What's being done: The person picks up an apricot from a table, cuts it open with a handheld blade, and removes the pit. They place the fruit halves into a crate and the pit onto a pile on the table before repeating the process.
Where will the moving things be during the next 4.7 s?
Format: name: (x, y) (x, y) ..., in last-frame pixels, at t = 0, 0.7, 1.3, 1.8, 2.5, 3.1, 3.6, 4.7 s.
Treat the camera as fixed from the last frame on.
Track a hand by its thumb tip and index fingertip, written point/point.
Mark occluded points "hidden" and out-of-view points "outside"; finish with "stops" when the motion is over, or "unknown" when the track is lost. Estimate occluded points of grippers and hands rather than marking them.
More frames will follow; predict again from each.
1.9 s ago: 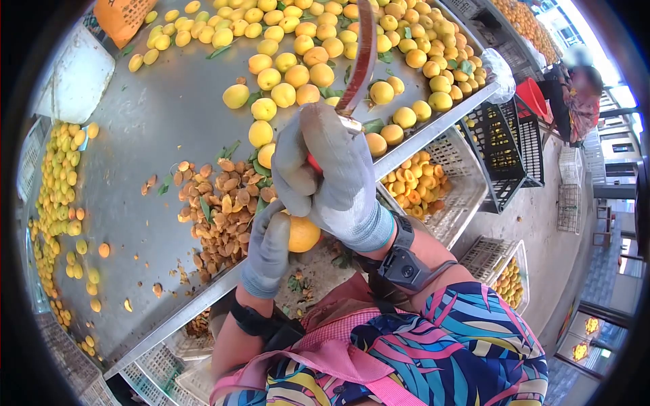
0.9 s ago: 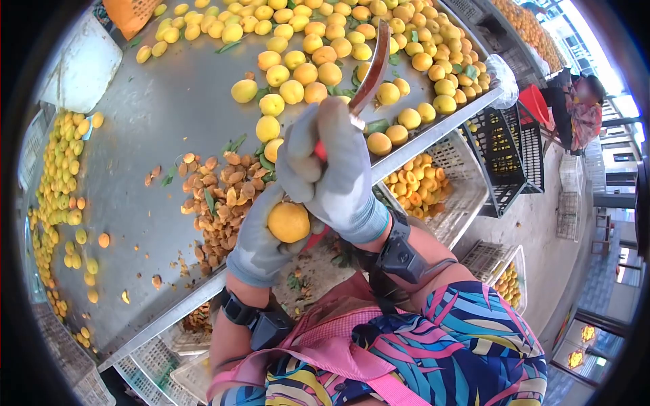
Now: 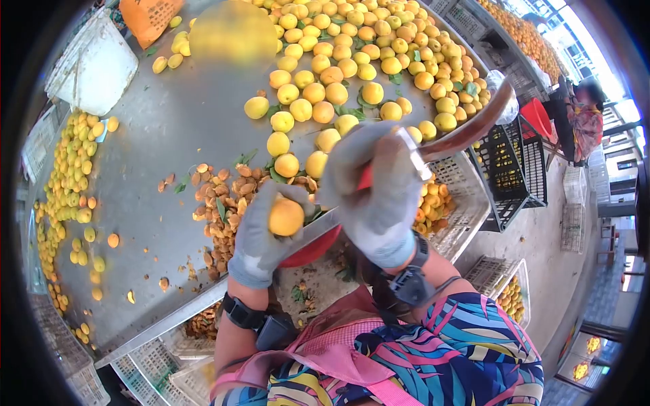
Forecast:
red-handled curved knife: (408, 157) (277, 188) (274, 186) (276, 179) (333, 147) (452, 135) (378, 143) (355, 136)
orange-yellow apricot: (285, 216) (264, 196) (267, 195) (268, 190) (260, 182) (279, 190) (295, 201) (293, 194)
left hand: (296, 206)/(299, 196) (238, 187)/(256, 174) (252, 179)/(267, 177) (249, 178)/(272, 170) (234, 169)/(262, 156) (277, 189)/(277, 157) (316, 203)/(307, 181) (309, 198)/(296, 182)
right hand: (313, 188)/(312, 161) (260, 211)/(262, 175) (264, 215)/(260, 172) (258, 209)/(265, 167) (297, 165)/(302, 158) (435, 148)/(432, 148) (357, 128)/(330, 148) (317, 140)/(312, 140)

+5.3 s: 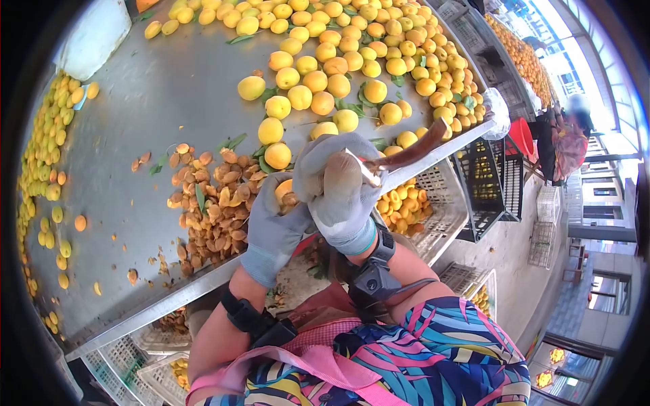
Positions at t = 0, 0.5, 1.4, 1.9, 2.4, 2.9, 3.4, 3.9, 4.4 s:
red-handled curved knife: (366, 167) (351, 124) (377, 118) (339, 126) (299, 152) (340, 160) (457, 134) (384, 81) (342, 112)
orange-yellow apricot: (287, 192) (291, 196) (303, 197) (243, 168) (261, 176) (309, 181) hidden hidden hidden
yellow apricot: (375, 91) (375, 91) (375, 91) (375, 91) (375, 91) (375, 91) (375, 91) (372, 91) (309, 126)
left hand: (316, 200)/(299, 179) (318, 203)/(302, 184) (327, 216)/(317, 185) (252, 185)/(248, 141) (259, 186)/(265, 152) (294, 186)/(300, 144) (278, 172)/(293, 146) (272, 166)/(284, 143) (269, 152)/(282, 134)
right hand: (299, 181)/(305, 148) (323, 124)/(308, 143) (396, 92)/(370, 109) (319, 127)/(308, 143) (282, 173)/(278, 163) (331, 180)/(320, 174) (444, 142)/(439, 140) (372, 90)/(379, 87) (317, 128)/(320, 112)

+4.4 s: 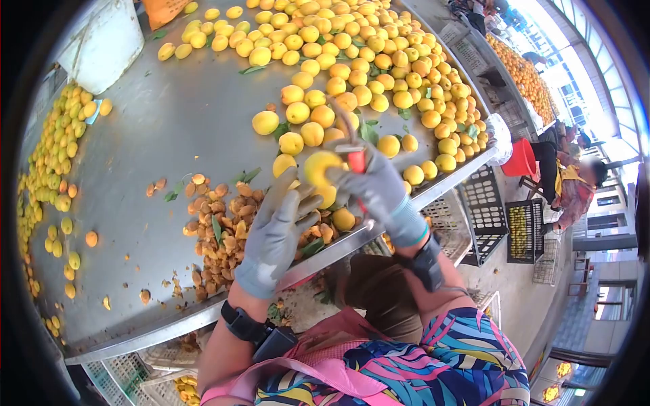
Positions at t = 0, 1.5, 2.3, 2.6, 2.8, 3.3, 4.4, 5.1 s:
red-handled curved knife: (354, 155) (319, 226) (315, 246) (344, 308) (344, 368) outside outside outside
yellow apricot: (323, 168) (290, 213) (279, 225) (316, 295) (316, 362) outside outside outside
left hand: (287, 194)/(297, 174) (286, 225)/(293, 190) (288, 232)/(289, 206) (327, 305)/(320, 266) (328, 373)/(320, 335) outside/(322, 399) outside/(306, 405) outside
right hand: (332, 172)/(333, 154) (311, 245)/(316, 184) (364, 267)/(385, 178) outside outside unknown

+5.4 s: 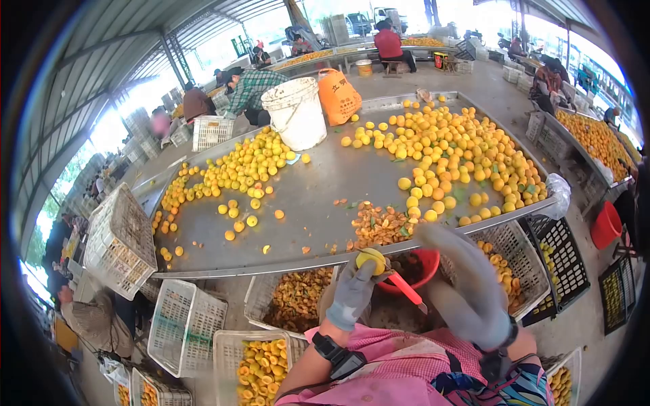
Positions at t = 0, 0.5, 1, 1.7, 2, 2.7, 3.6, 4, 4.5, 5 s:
red-handled curved knife: (393, 276) (403, 273) (414, 274) (420, 273) (424, 269) (432, 250) (412, 205) (408, 205) (408, 208) (408, 213)
yellow apricot: (371, 262) (383, 259) (394, 263) (403, 261) (408, 257) (415, 240) (400, 199) (395, 202) stops
left hand: (370, 263)/(376, 250) (380, 260)/(387, 244) (401, 268)/(399, 252) (405, 269)/(402, 245) (414, 269)/(409, 243) (416, 244)/(418, 232) (397, 196)/(401, 197) (399, 203)/(396, 200) stops
right hand: (428, 299)/(434, 235) (394, 284)/(398, 246) (408, 280)/(411, 247) (412, 283)/(424, 243) (416, 283)/(426, 243) (426, 262)/(435, 225) (408, 213)/(411, 190) (404, 212)/(407, 189) (404, 214)/(407, 193) (404, 220)/(408, 197)

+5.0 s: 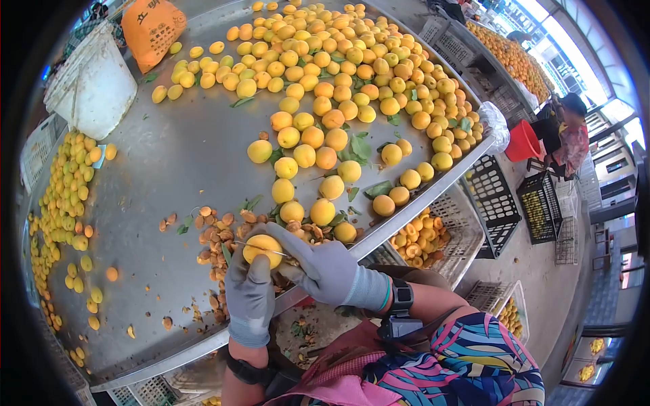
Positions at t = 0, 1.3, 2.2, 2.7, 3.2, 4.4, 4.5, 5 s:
red-handled curved knife: (288, 257) (287, 271) (452, 214) (398, 208) (332, 238) (303, 215) (314, 198) (325, 184)
yellow apricot: (262, 251) (260, 262) (281, 250) (307, 261) (290, 270) (299, 274) (302, 270) (303, 266)
left hand: (270, 256)/(258, 231) (279, 260)/(266, 249) (293, 256)/(281, 224) (323, 266)/(314, 243) (325, 278)/(311, 249) (329, 277)/(322, 256) (331, 277)/(322, 257) (330, 277)/(315, 258)
right hand: (285, 272)/(278, 218) (297, 281)/(270, 235) (440, 222)/(442, 198) (364, 209)/(351, 188) (295, 252)/(284, 230) (281, 224)/(274, 229) (296, 208)/(281, 222) (321, 169)/(303, 202)

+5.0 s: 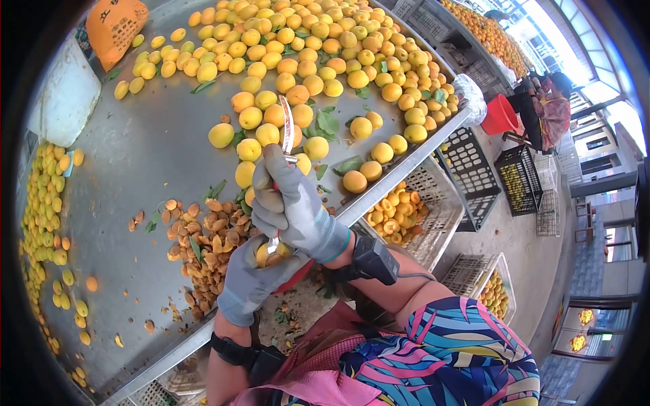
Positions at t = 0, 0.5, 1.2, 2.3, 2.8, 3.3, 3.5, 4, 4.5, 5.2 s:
red-handled curved knife: (284, 162) (314, 160) (248, 215) (262, 171) (269, 158) (247, 218) (251, 217) (255, 221) (351, 207) (408, 126)
yellow apricot: (272, 254) (266, 247) (269, 266) (263, 262) (238, 243) (221, 246) (218, 250) (210, 247) (327, 223) hidden
left hand: (301, 263)/(284, 243) (253, 234)/(273, 232) (275, 259)/(265, 233) (268, 253)/(272, 235) (217, 223)/(247, 224) (192, 228)/(223, 222) (186, 230)/(222, 227) (182, 237)/(199, 215) (257, 220)/(270, 194) (244, 205)/(261, 192)
right hand: (279, 147)/(262, 185) (310, 138)/(282, 173) (224, 235)/(217, 225) (258, 165)/(251, 209) (246, 164)/(250, 183) (237, 240)/(241, 225) (241, 240)/(245, 234) (243, 240)/(239, 221) (341, 221)/(339, 196) (403, 133)/(409, 136)

